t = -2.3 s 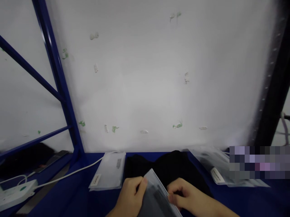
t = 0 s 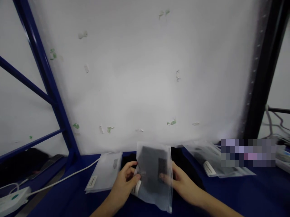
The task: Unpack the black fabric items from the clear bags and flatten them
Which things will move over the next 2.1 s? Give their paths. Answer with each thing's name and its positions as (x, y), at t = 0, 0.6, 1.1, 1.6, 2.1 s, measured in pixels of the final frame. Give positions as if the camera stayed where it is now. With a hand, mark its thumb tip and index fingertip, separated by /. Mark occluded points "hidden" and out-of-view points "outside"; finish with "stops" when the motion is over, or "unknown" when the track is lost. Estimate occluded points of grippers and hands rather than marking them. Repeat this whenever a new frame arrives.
clear plastic zip bag: (153, 175) (117, 160) (111, 170) (108, 170) (105, 170)
folded black fabric item: (153, 175) (161, 159) (160, 160) (159, 160) (150, 183)
left hand: (141, 174)/(139, 165) (107, 157)/(107, 151) (108, 162)/(109, 151) unknown
right hand: (161, 173)/(155, 162) (170, 158)/(171, 162) (169, 158)/(169, 162) (169, 158)/(167, 153) (159, 176)/(155, 172)

